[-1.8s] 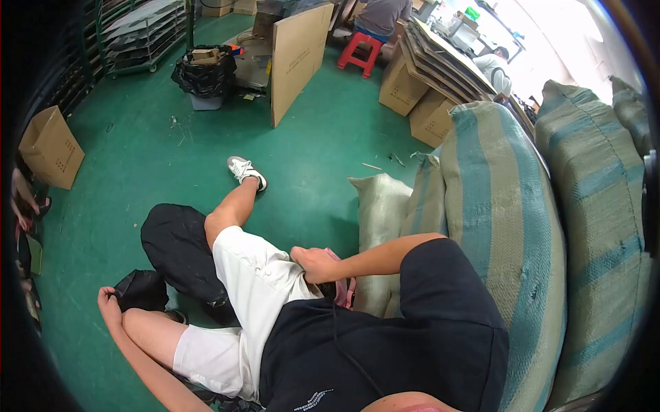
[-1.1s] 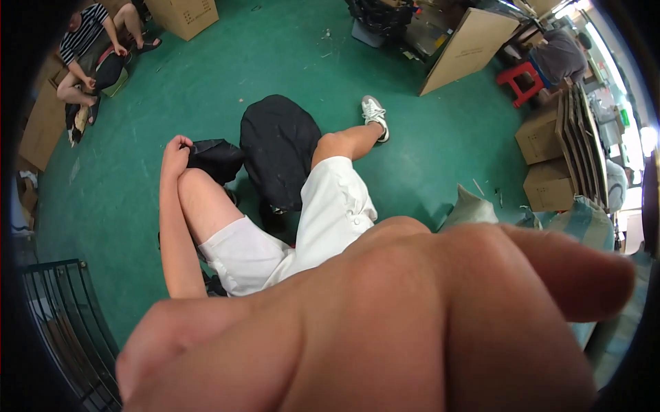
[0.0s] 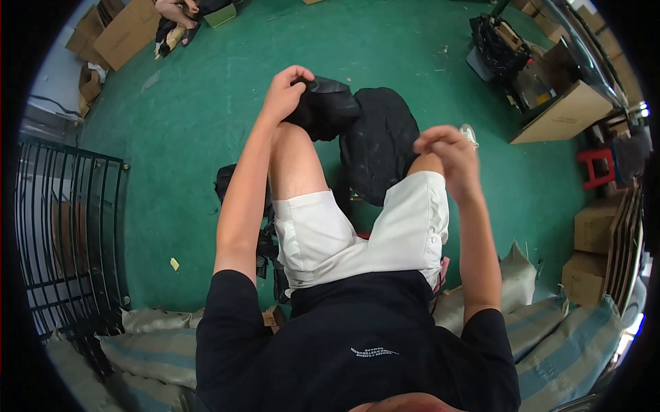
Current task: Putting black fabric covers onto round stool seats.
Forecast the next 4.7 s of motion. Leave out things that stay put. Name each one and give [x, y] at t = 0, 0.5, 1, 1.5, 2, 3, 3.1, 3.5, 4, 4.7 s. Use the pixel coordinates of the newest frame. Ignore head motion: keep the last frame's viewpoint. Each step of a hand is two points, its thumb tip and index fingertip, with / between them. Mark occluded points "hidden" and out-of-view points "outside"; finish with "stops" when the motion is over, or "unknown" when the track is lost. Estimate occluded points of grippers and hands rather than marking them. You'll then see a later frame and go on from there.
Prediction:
black fabric seat cover: [326, 107] [358, 81] [356, 150] [380, 144] [394, 163] [386, 160] [385, 160] [385, 169] [399, 169] [391, 163]
left hand: [301, 87]/[309, 79] [315, 49]/[330, 19] [347, 101]/[365, 88] [336, 144]/[320, 144] [402, 171]/[378, 134] [367, 138]/[365, 130] [364, 136]/[364, 134] [362, 122]/[376, 130] [356, 131]/[363, 145] [334, 116]/[344, 127]
right hand: [438, 148]/[427, 135] [399, 121]/[396, 110] [360, 161]/[340, 170] [419, 114]/[408, 113] [402, 146]/[398, 132] [401, 144]/[406, 135] [411, 141]/[414, 133] [406, 155]/[394, 138] [445, 139]/[437, 142] [456, 170]/[446, 149]

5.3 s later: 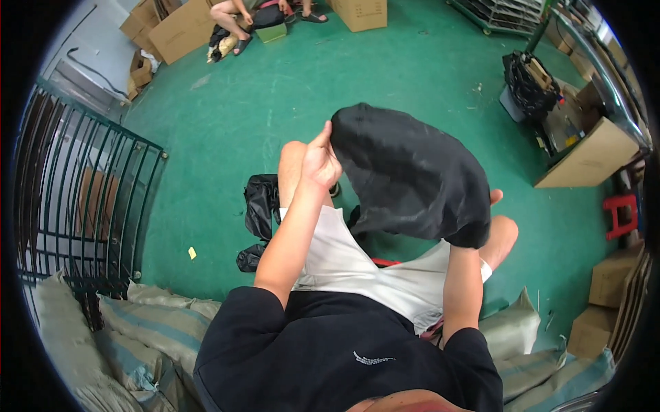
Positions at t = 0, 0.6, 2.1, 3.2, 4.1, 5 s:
black fabric seat cover: [412, 173] [407, 163] [400, 155] [401, 175] [394, 167] [394, 167]
left hand: [327, 123]/[345, 118] [319, 130]/[347, 120] [371, 153]/[367, 158] [365, 192]/[366, 201] [390, 209]/[392, 199] [325, 266]/[322, 264]
right hand: [490, 189]/[454, 163] [471, 186]/[449, 155] [427, 166]/[430, 169] [428, 193]/[437, 198] [398, 204]/[407, 185] [396, 211]/[398, 190]

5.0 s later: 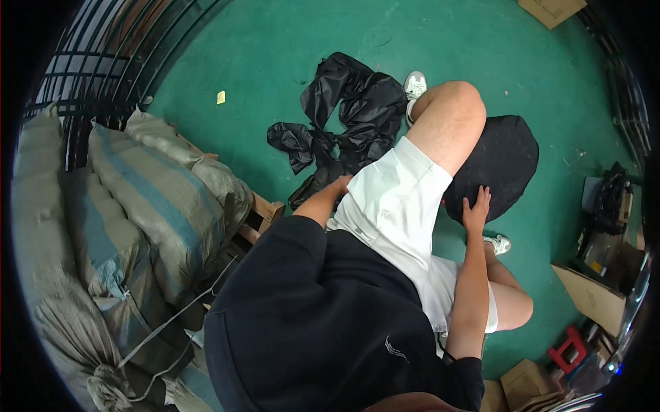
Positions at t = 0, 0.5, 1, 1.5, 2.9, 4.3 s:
black fabric seat cover: [361, 149] [388, 141] [388, 99] [512, 224] [468, 196] [533, 225]
left hand: [372, 191]/[370, 186] [379, 158]/[376, 154] [382, 60]/[373, 66] [551, 209]/[543, 205] [471, 162]/[470, 161] [458, 203]/[452, 205]
right hand: [473, 208]/[490, 194] [472, 220]/[489, 206] [473, 220]/[481, 205] [519, 217]/[545, 206] [526, 206]/[522, 199] [562, 247]/[561, 235]

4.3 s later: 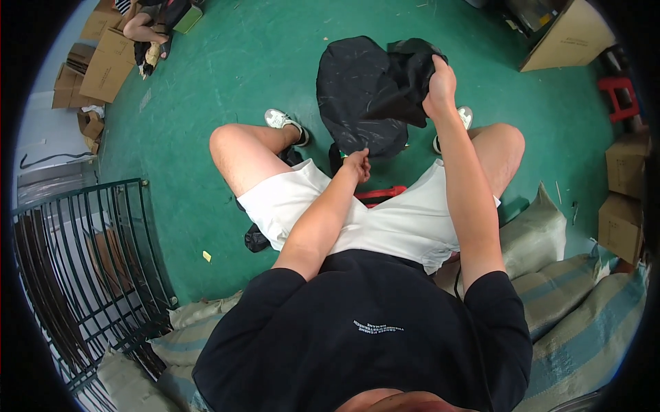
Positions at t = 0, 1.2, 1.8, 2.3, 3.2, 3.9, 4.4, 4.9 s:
black fabric seat cover: [406, 82] [369, 92] [370, 115] [357, 121] [339, 140] [354, 118] [319, 116] [340, 96]
left hand: [368, 148]/[366, 156] [307, 133]/[321, 116] [334, 121]/[329, 112] [268, 105]/[297, 100] [269, 142]/[307, 106] [300, 115]/[299, 112] [267, 78]/[285, 72] [262, 74]/[288, 56]
right hand: [437, 56]/[426, 52] [431, 69]/[407, 62] [397, 76]/[370, 79] [400, 85]/[389, 81] [381, 122]/[362, 105] [391, 77]/[384, 78] [368, 126]/[348, 116] [407, 92]/[381, 78]

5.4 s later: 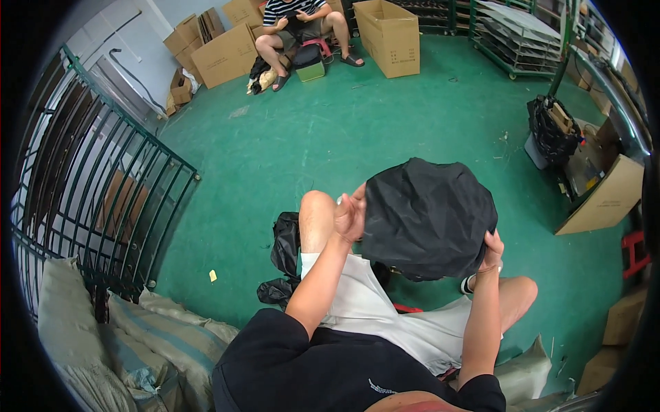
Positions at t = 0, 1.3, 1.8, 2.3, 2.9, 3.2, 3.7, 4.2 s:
black fabric seat cover: [428, 218] [430, 216] [446, 132] [429, 213] [427, 226] stops
left hand: [345, 192]/[375, 180] [393, 197]/[392, 174] [414, 114]/[412, 101] [403, 213]/[403, 208] [397, 246]/[394, 241] [390, 250]/[390, 247] [267, 194]/[267, 191] [329, 302]/[322, 298]
right hand: [487, 233]/[475, 210] [477, 203]/[467, 193] [482, 131]/[477, 129] [457, 221]/[458, 223] [452, 253]/[456, 254] [456, 248]/[462, 246] [520, 259]/[520, 256] [520, 257]/[520, 258]

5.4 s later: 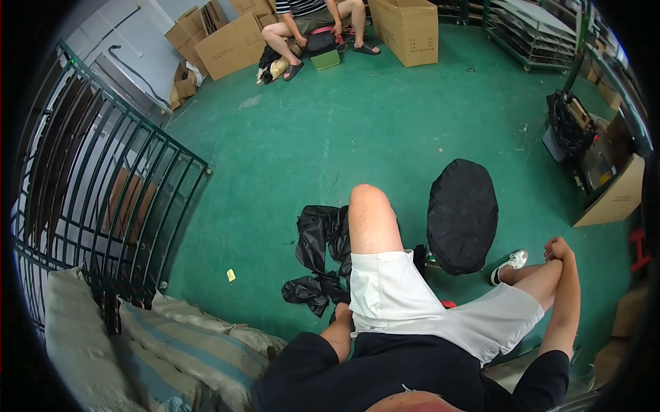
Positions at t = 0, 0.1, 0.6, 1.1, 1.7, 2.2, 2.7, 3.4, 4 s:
black fabric seat cover: hidden hidden [320, 263] [471, 159] [483, 235] [461, 236] [465, 247] [465, 246] [462, 252]
left hand: [351, 302]/[346, 305] [350, 299]/[345, 302] [291, 222]/[289, 233] [477, 234]/[469, 232] [474, 258]/[464, 233] [460, 243]/[461, 231] [455, 241]/[452, 232] [433, 232]/[428, 213] [426, 244]/[430, 249]
right hand: [547, 247]/[546, 247] [545, 246]/[545, 246] [544, 246]/[543, 245] [514, 229]/[508, 230] [474, 240]/[490, 211] [474, 242]/[500, 216] [498, 225]/[501, 224] [502, 227]/[499, 219] [497, 228]/[494, 224]

